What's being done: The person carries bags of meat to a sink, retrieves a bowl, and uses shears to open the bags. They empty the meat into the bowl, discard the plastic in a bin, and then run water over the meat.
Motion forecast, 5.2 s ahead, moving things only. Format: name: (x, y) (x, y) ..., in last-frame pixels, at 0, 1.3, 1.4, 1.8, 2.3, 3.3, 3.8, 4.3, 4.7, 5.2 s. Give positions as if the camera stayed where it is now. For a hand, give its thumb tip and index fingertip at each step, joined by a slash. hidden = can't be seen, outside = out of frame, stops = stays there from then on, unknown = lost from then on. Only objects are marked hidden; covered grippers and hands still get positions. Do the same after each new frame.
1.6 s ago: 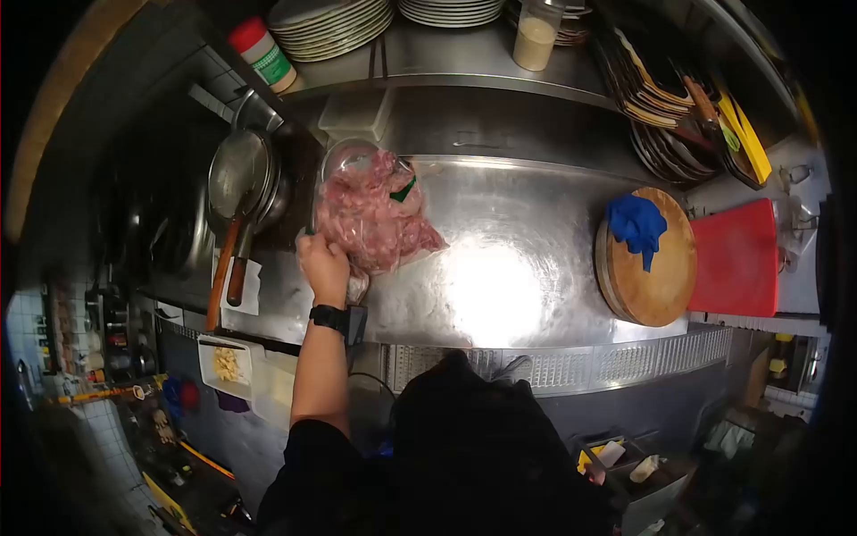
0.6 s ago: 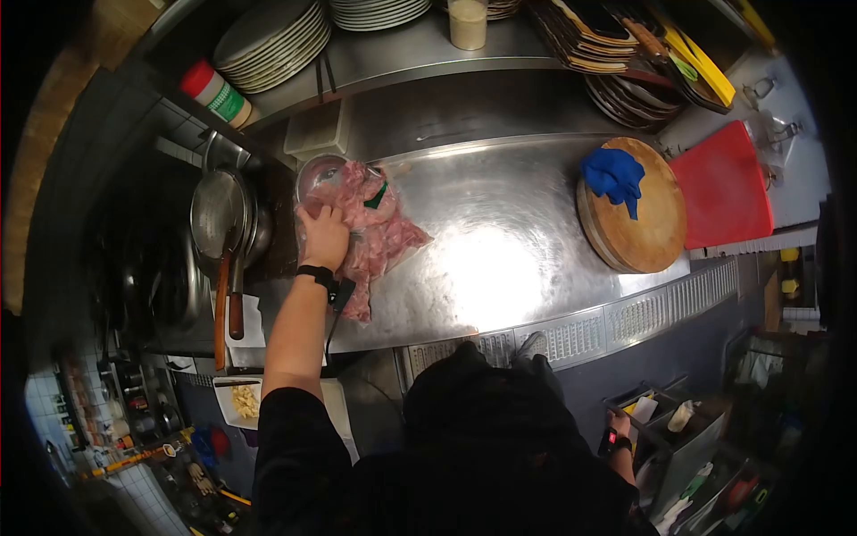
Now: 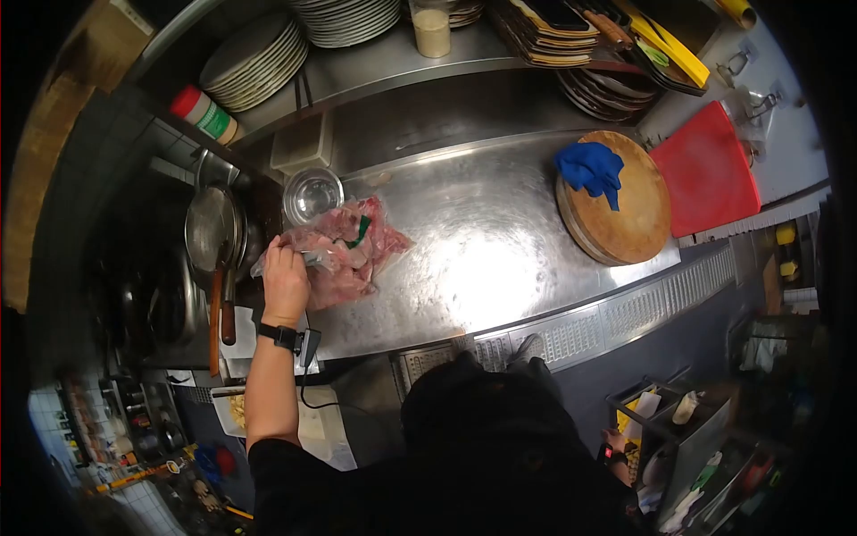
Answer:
clear bag of chopped meat with green stripe: (368, 234) (337, 247) (338, 245) (338, 246) (394, 274) (769, 289) (782, 260) (796, 238) (805, 222) (801, 194)
knotted clear bag of meat slabs: (325, 268) (476, 274) (483, 283) (576, 320) (681, 368) (747, 398) (770, 370) (791, 334) (800, 320) (806, 286)
left hand: (299, 261)/(299, 257) (383, 249)/(381, 229) (378, 245)/(381, 230) (366, 252)/(373, 240) (368, 272)/(363, 254) (773, 278)/(777, 276) (788, 252)/(791, 251) (801, 231)/(803, 230) (809, 216)/(811, 216) (807, 192)/(808, 191)
right hand: (602, 430)/(607, 430) (509, 270)/(507, 265) (516, 278)/(518, 276) (615, 321)/(615, 317) (717, 378)/(716, 374) (776, 403)/(774, 402) (791, 371)/(789, 373) (808, 335)/(807, 336) (817, 316)/(815, 318) (818, 285)/(817, 287)

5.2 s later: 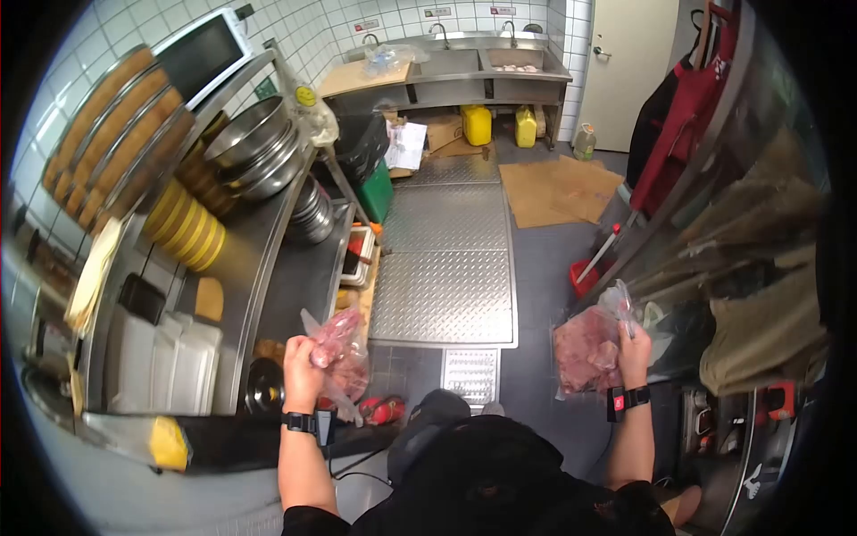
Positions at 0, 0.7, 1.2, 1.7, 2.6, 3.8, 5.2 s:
clear bag of chopped meat with green stripe: (340, 355) (379, 199) (374, 155) (377, 116) (419, 74) (446, 82) (446, 82)
knotted clear bag of meat slabs: (592, 348) (570, 188) (537, 121) (502, 68) (459, 43) hidden (470, 77)
left hand: (321, 356)/(319, 348) (373, 149)/(370, 143) (376, 97)/(374, 91) (376, 66)/(375, 63) (414, 33)/(413, 30) (318, 81)/(310, 71) unknown
right hand: (622, 325)/(622, 328) (587, 153)/(587, 158) (543, 94)/(546, 98) (504, 45)/(507, 48) (460, 31)/(462, 31) (432, 56)/(432, 50) unknown

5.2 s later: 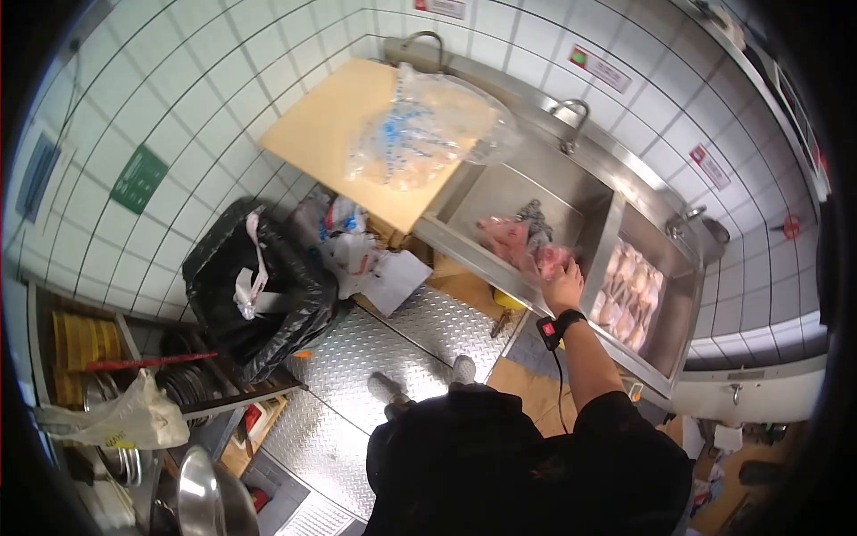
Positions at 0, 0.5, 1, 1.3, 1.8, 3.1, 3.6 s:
large stainless steel bowl: hidden (444, 242) (529, 189) (530, 173) (444, 117) (397, 115) (538, 161)
grey steel wool scrubber: (533, 218) (533, 218) (534, 219) (535, 220) (536, 221) (485, 110) (467, 89)

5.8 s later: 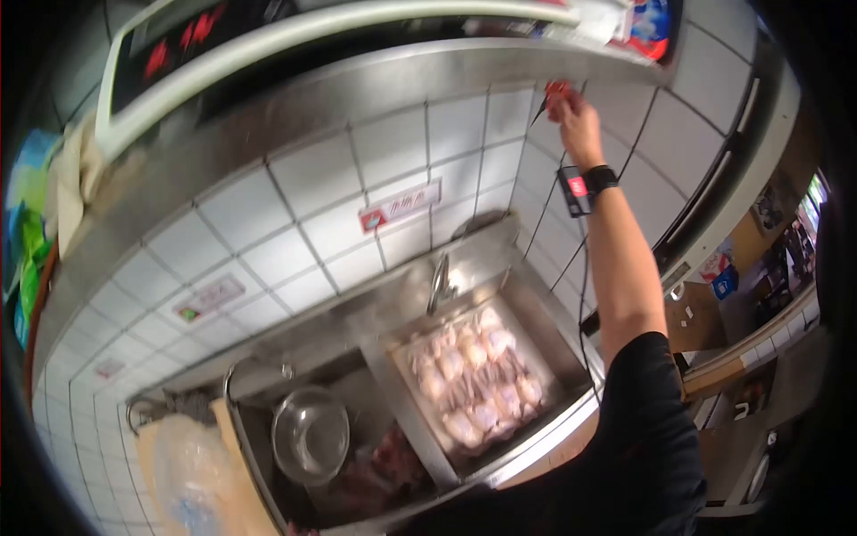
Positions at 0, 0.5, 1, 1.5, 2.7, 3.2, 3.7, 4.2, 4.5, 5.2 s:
clear bag of chopped meat with green stripe: (362, 482) (362, 482) (362, 482) (363, 475) (320, 476) (279, 468) (272, 471) (283, 491) (279, 501) (287, 488)
orange-handled shears: (554, 98) (376, 444) (387, 487) (492, 468) (390, 502) (337, 507) (304, 491) (311, 449) (344, 452) (331, 467)
left hand: (318, 527)/(296, 513) (321, 469)/(341, 470) (371, 491)/(372, 490) (405, 470)/(403, 474) (295, 465)/(296, 466) (254, 463)/(256, 467) (259, 479)/(260, 482) (256, 493)/(259, 497) (251, 493)/(257, 498) (241, 481)/(249, 483)
right hand: (554, 98)/(547, 102) (385, 472)/(385, 467) (380, 496)/(377, 493) (461, 471)/(466, 467) (363, 487)/(356, 510) (299, 490)/(305, 527) (273, 471)/(280, 506) (287, 428)/(285, 457) (303, 450)/(322, 459) (302, 478)/(313, 476)

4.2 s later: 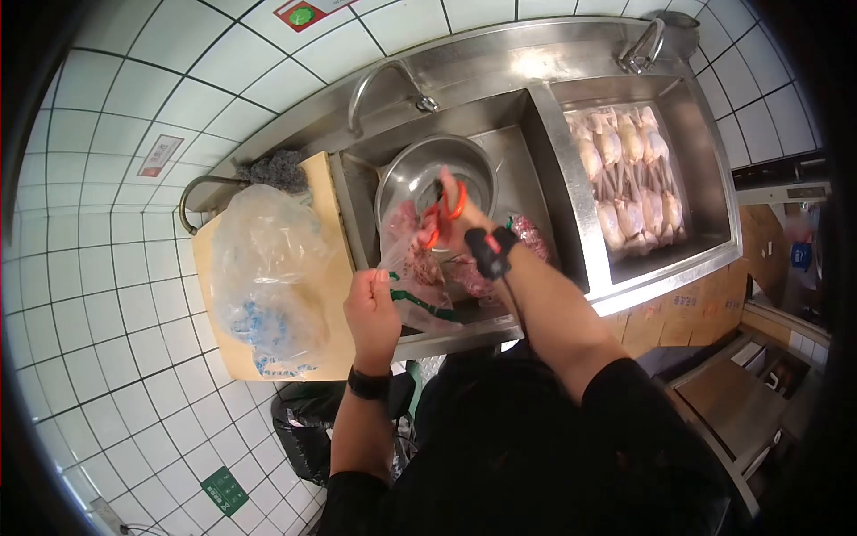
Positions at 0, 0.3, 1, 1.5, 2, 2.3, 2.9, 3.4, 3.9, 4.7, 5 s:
clear bag of chopped meat with green stripe: (415, 268) (404, 286) (412, 265) (424, 248) (442, 220) (440, 205) (428, 204) (452, 219) (451, 236) (459, 232) (433, 210)
orange-handled shears: (443, 212) (478, 222) (450, 241) (489, 231) (503, 240) (487, 227) (463, 197) (478, 214) (493, 235) (509, 248) (496, 227)
left hand: (382, 272)/(384, 279) (373, 273)/(379, 282) (360, 252)/(371, 255) (351, 234)/(369, 232) (348, 205)/(359, 208) (370, 186)/(375, 186) (400, 212)/(393, 199) (434, 233)/(428, 230) (442, 279)/(439, 276) (425, 208)/(423, 209) (393, 209)/(394, 207)
right hand: (444, 166)/(426, 213) (454, 204)/(460, 225) (433, 251)/(443, 250) (475, 226)/(467, 234) (489, 232)/(465, 228) (474, 241)/(474, 223) (452, 198)/(454, 201) (465, 215)/(462, 215) (484, 244)/(487, 241) (494, 251)/(501, 252) (479, 230)/(485, 231)

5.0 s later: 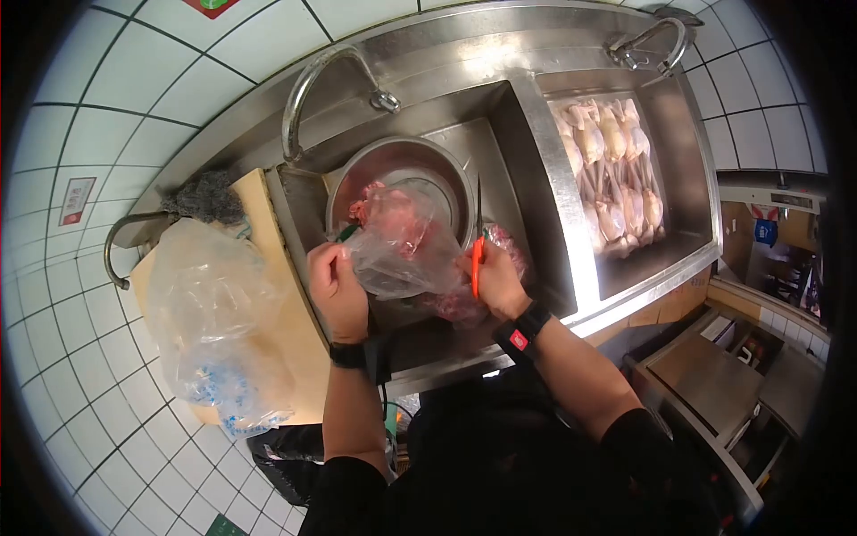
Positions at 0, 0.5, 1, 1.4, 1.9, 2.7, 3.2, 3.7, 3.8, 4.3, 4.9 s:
clear bag of chopped meat with green stripe: (402, 244) (421, 279) (425, 277) (427, 280) (433, 275) (421, 275) (422, 275) (238, 450) (248, 485) (307, 485) (399, 472)
orange-handled shears: (478, 256) (475, 265) (475, 270) (477, 275) (476, 278) (480, 259) (484, 251) (545, 267) (550, 272) (573, 281) (623, 300)
left hand: (354, 253)/(354, 249) (370, 235)/(372, 240) (400, 239)/(399, 239) (401, 235)/(392, 249) (420, 251)/(421, 250) (391, 249)/(388, 254) (354, 240)/(353, 225) (228, 499)/(224, 486) (246, 528)/(240, 522) (300, 504)/(301, 509) (494, 288)/(468, 285)
right hand: (458, 262)/(464, 261) (468, 266)/(477, 264) (467, 271)/(476, 268) (473, 277)/(481, 275) (471, 279)/(481, 279) (466, 263)/(473, 258) (464, 253)/(467, 255) (528, 257)/(530, 263) (531, 263)/(535, 270) (557, 274)/(558, 281) (623, 289)/(601, 303)

